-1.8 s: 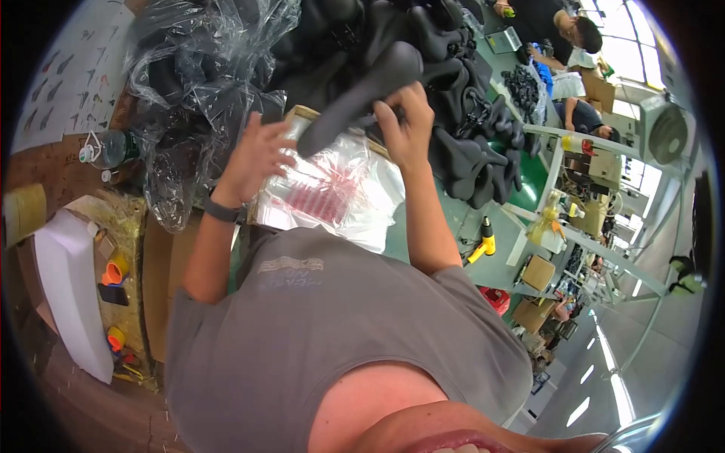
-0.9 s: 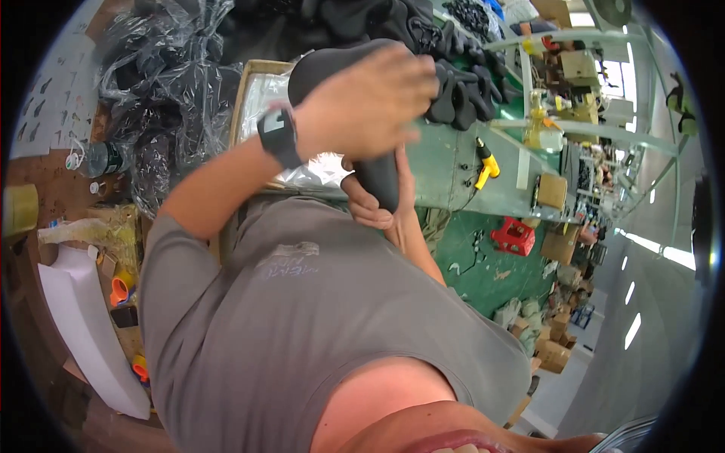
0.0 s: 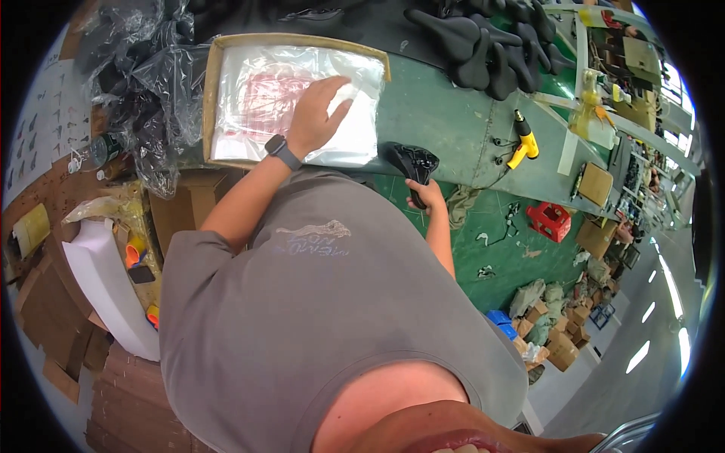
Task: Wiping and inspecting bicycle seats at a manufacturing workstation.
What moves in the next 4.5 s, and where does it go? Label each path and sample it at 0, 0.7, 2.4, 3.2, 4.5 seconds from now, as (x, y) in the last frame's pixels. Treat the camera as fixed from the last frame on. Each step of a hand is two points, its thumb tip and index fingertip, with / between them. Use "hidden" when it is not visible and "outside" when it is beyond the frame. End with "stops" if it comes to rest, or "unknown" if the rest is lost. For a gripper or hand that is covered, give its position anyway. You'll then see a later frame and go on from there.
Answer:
black bicycle seat: (415, 168) (419, 164) (229, 130) (120, 12) (123, 20)
black bicycle seat: hidden hidden hidden (446, 8) (401, 154)
clear plastic bag with red print: (294, 104) (312, 77) (180, 156) (121, 11) (126, 14)
left hand: (352, 105)/(346, 85) (316, 138)/(327, 131) (162, 132)/(174, 127) (92, 58)/(98, 48) (359, 121)/(349, 110)
right hand: (407, 179)/(414, 183) (413, 172)/(417, 177) (293, 168)/(278, 103) (384, 35)/(398, 16) (407, 167)/(389, 173)

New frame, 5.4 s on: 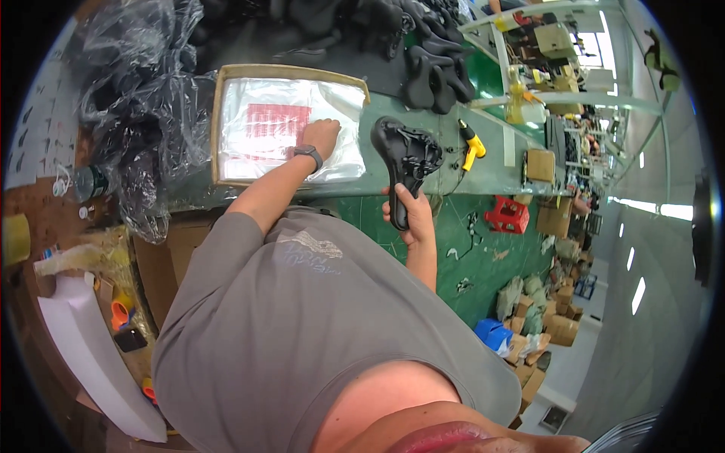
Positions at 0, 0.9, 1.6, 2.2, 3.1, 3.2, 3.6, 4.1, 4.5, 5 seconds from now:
black bicycle seat: (406, 161) (336, 89) (291, 103) (314, 74) (278, 72) (261, 60) (148, 127) (136, 141) (148, 135) hidden
black bicycle seat: hidden hidden hidden hidden hidden hidden (362, 35) (343, 76) (375, 96) (403, 144)
clear plastic bag with red print: (288, 129) (244, 127) (222, 114) (234, 135) (253, 66) (246, 62) (138, 148) (128, 160) (141, 150) hidden
left hand: (339, 130)/(334, 130) (180, 133)/(191, 120) (200, 136)/(198, 133) (167, 151)/(172, 152) (237, 124)/(230, 114) (236, 113)/(226, 105) (132, 181)/(146, 161) (158, 199)/(143, 190) (144, 189)/(126, 169) (199, 107)/(179, 87)
right hand: (403, 184)/(396, 181) (339, 145)/(315, 115) (315, 161)/(291, 141) (320, 134)/(301, 114) (287, 107)/(285, 90) (274, 99)/(271, 87) (316, 67)/(310, 57) (347, 54)/(368, 60) (384, 113)/(397, 115) (386, 155)/(383, 159)

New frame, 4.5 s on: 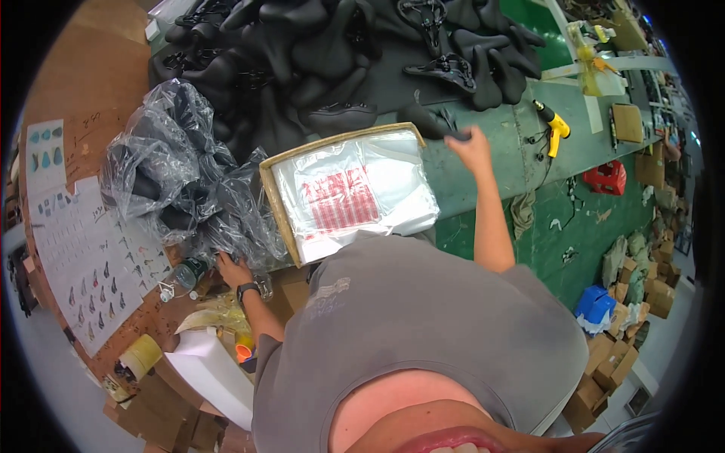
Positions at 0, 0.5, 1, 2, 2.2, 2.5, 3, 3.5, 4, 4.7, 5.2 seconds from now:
black bicycle seat: (431, 122) (473, 171) (375, 172) (526, 184) (527, 166) (531, 160) (470, 184) (402, 188) (258, 226) (223, 222) hidden
clear plastic bag with red print: (353, 195) (353, 195) (353, 195) (353, 195) (353, 195) (353, 195) (358, 195) (354, 268) (272, 253) (223, 215) hidden
left hand: (240, 260)/(217, 250) (255, 222)/(228, 214) (470, 288)/(480, 245) (483, 155)/(455, 115) (425, 139)/(418, 131) (406, 177)/(394, 178) (395, 180)/(394, 181) (415, 244)/(413, 238) (300, 236)/(285, 221) (256, 232)/(235, 234) (377, 187)/(373, 181)
right hand: (446, 139)/(461, 135) (459, 184)/(457, 188) (450, 227)/(388, 221) (536, 198)/(504, 231) (549, 187)/(516, 215) (517, 202)/(514, 187) (471, 213)/(471, 197) (429, 212)/(419, 179) (364, 256)/(344, 240) (442, 131)/(443, 108) (427, 95)/(423, 85)

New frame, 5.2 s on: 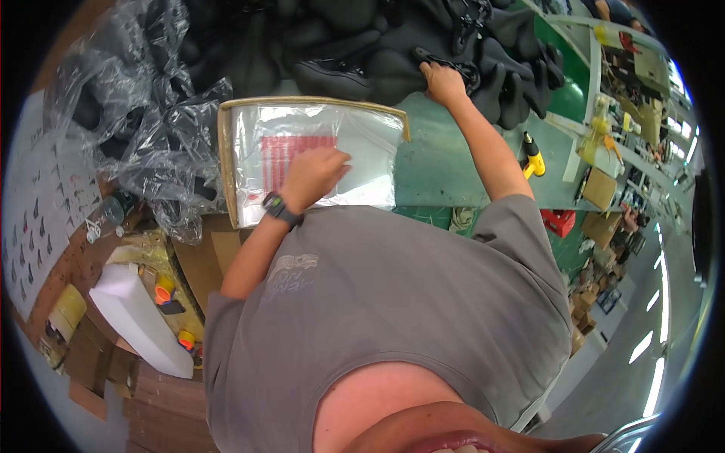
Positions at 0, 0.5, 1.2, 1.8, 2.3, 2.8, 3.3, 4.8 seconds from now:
black bicycle seat: (397, 75) (492, 151) (418, 221) (375, 167) (325, 201) (180, 183) (102, 113) hidden
black bicycle seat: (457, 71) (457, 71) (457, 71) (457, 71) (457, 71) (457, 71) (457, 71) (389, 170)
clear plastic bag with red print: (312, 156) (312, 156) (313, 154) (307, 159) (249, 292) (168, 192) (101, 106) hidden
left hand: (343, 166)/(341, 158) (370, 163)/(359, 151) (383, 154)/(374, 150) (330, 141)/(331, 142) (256, 282)/(257, 280) (226, 240)/(227, 219) (109, 162)/(114, 147) (405, 302)/(432, 277)
right hand: (428, 82)/(428, 71) (461, 193)/(500, 183) (407, 218)/(402, 218) (369, 204)/(383, 181) (365, 214)/(355, 200) (241, 224)/(240, 206) (397, 94)/(411, 76) (427, 228)/(361, 254)

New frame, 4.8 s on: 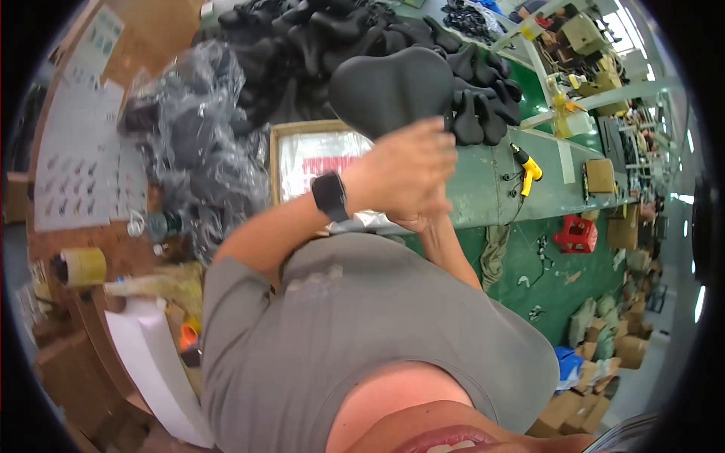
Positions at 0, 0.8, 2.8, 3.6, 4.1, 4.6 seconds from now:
black bicycle seat: (393, 100) (504, 169) (186, 62) hidden hidden hidden
black bicycle seat: (469, 122) (469, 122) (469, 122) (426, 78) (431, 97) (473, 156)
clear plastic bag with red print: (321, 168) (345, 179) (184, 70) hidden hidden hidden
left hand: (441, 203)/(452, 169) (406, 180)/(395, 179) (148, 93)/(153, 91) (353, 142)/(355, 134) (470, 158)/(486, 128) (405, 175)/(395, 170)
right hand: (435, 149)/(393, 175) (468, 205)/(470, 196) (413, 150)/(413, 144) (459, 85)/(463, 83) (467, 134)/(415, 133) (459, 202)/(464, 180)

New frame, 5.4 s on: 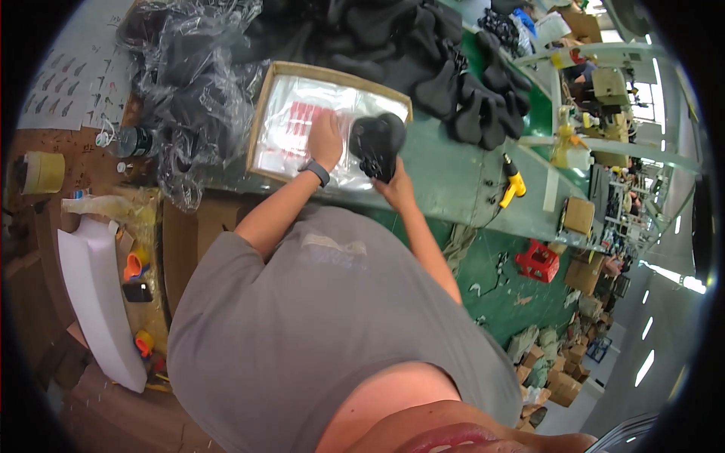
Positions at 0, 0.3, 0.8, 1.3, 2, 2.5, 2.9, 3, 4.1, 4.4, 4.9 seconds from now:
black bicycle seat: (377, 144) (359, 141) (318, 55) outside hidden hidden hidden hidden hidden hidden hidden
black bicycle seat: (437, 92) (437, 92) (437, 92) (437, 92) (416, 79) (464, 115) (442, 141) (461, 145) (400, 109) (370, 116) (396, 76)
clear plastic bag with red print: (312, 130) (322, 122) (314, 48) outside hidden hidden hidden hidden hidden hidden hidden
clear plastic bag with red print: hidden hidden hidden (329, 121) (328, 134) (323, 134) (323, 134) (323, 134) (321, 140) (311, 150) (379, 62)
left hand: (338, 121)/(338, 121) (337, 171)/(342, 166) (335, 89)/(336, 78) outside (340, 151)/(338, 134) (372, 124)/(376, 102) (464, 90)/(466, 66) (422, 53)/(411, 53) (265, 121)/(272, 112) (288, 122)/(295, 129) (322, 136)/(332, 122)
right hand: (375, 181)/(395, 154) (361, 179)/(375, 152) (361, 131)/(357, 116) (398, 117)/(396, 116) (433, 68)/(449, 69) (481, 150)/(439, 130) (456, 168)/(408, 165) (476, 188)/(427, 173) (381, 158)/(374, 139) (370, 174)/(369, 137) (371, 109)/(377, 100)

